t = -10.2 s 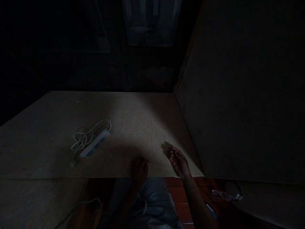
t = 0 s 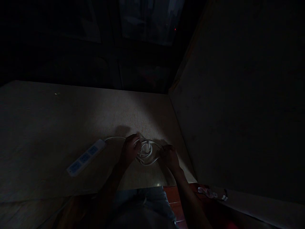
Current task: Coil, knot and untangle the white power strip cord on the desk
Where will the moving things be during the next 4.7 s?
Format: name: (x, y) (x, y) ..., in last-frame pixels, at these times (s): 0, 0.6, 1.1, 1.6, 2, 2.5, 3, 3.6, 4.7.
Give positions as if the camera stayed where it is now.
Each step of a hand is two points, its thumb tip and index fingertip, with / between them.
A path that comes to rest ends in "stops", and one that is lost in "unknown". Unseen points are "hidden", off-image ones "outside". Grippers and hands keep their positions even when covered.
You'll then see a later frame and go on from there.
white power strip with cord: (144, 149) (142, 150) (143, 147) (138, 154) (142, 151) (140, 147) (132, 149) (135, 151) (138, 151)
left hand: (141, 141)/(141, 138) (150, 141)/(149, 142) (145, 146)/(146, 143) (140, 156)/(139, 152) (142, 148)/(142, 149) (139, 144)/(140, 144) (116, 140)/(115, 139) (140, 121)/(139, 122) (139, 150)/(141, 146)
right hand: (160, 151)/(160, 151) (162, 148)/(161, 145) (160, 140)/(163, 132) (152, 151)/(159, 139) (150, 150)/(149, 148) (147, 147)/(149, 146) (155, 147)/(158, 146) (154, 164)/(154, 162) (155, 153)/(153, 151)

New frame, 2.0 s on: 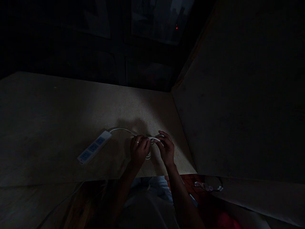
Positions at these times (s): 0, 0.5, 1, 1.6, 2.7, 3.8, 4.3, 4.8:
white power strip with cord: (149, 142) (147, 138) (140, 140) (142, 143) (145, 142) (143, 143) (146, 139) (141, 141)
left hand: (149, 140)/(149, 140) (147, 136)/(147, 136) (126, 131)/(124, 131) (146, 115)/(145, 116) (146, 141)/(148, 138) (135, 147)/(136, 141) unknown
right hand: (157, 141)/(156, 140) (155, 138)/(156, 137) (161, 139)/(163, 138) (160, 154)/(160, 152) (161, 144)/(159, 143) (155, 144)/(153, 140) (153, 143)/(152, 134) (154, 144)/(151, 138)

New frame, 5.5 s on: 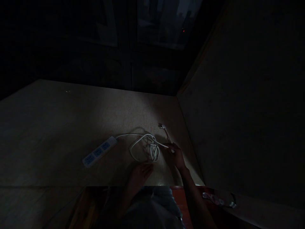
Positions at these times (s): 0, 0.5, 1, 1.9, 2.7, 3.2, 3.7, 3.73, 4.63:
left hand: (144, 165)/(146, 164) (137, 146)/(137, 144) (148, 137)/(146, 136) (151, 145)/(151, 139) (146, 151)/(146, 144) (140, 149)/(142, 146) (135, 147)/(133, 143) (135, 146)/(133, 143) (147, 137)/(150, 132)
right hand: (167, 149)/(163, 145) (170, 148)/(166, 140) (172, 147)/(170, 144) (151, 151)/(150, 151) (157, 138)/(150, 132) (159, 132)/(158, 133) (180, 127)/(180, 128) (180, 128)/(180, 128) (180, 146)/(178, 145)

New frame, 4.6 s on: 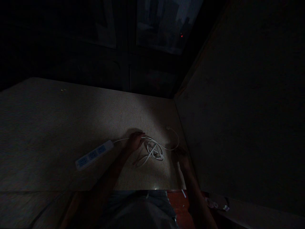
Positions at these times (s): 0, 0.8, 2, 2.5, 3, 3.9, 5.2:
white power strip with cord: (150, 148) (144, 149) (152, 147) (153, 151) (153, 154) (157, 151) (167, 154)
left hand: (143, 140)/(146, 135) (135, 130)/(134, 129) unknown
right hand: (176, 149)/(174, 148) (150, 160)/(144, 156) (171, 152)/(171, 150) (165, 160)/(162, 152) (158, 164)/(152, 159) (186, 158)/(187, 157) (188, 169)/(185, 155)

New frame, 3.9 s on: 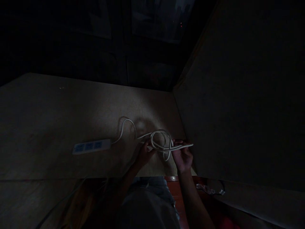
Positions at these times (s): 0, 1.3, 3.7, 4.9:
white power strip with cord: (155, 141) (165, 143) (136, 134) (143, 146)
left hand: (156, 147)/(155, 143) (171, 143)/(173, 140) (137, 146)/(139, 142) (143, 152)/(145, 156)
right hand: (183, 145)/(185, 145) (185, 155)/(182, 142) (164, 149)/(168, 141) (150, 151)/(150, 143)

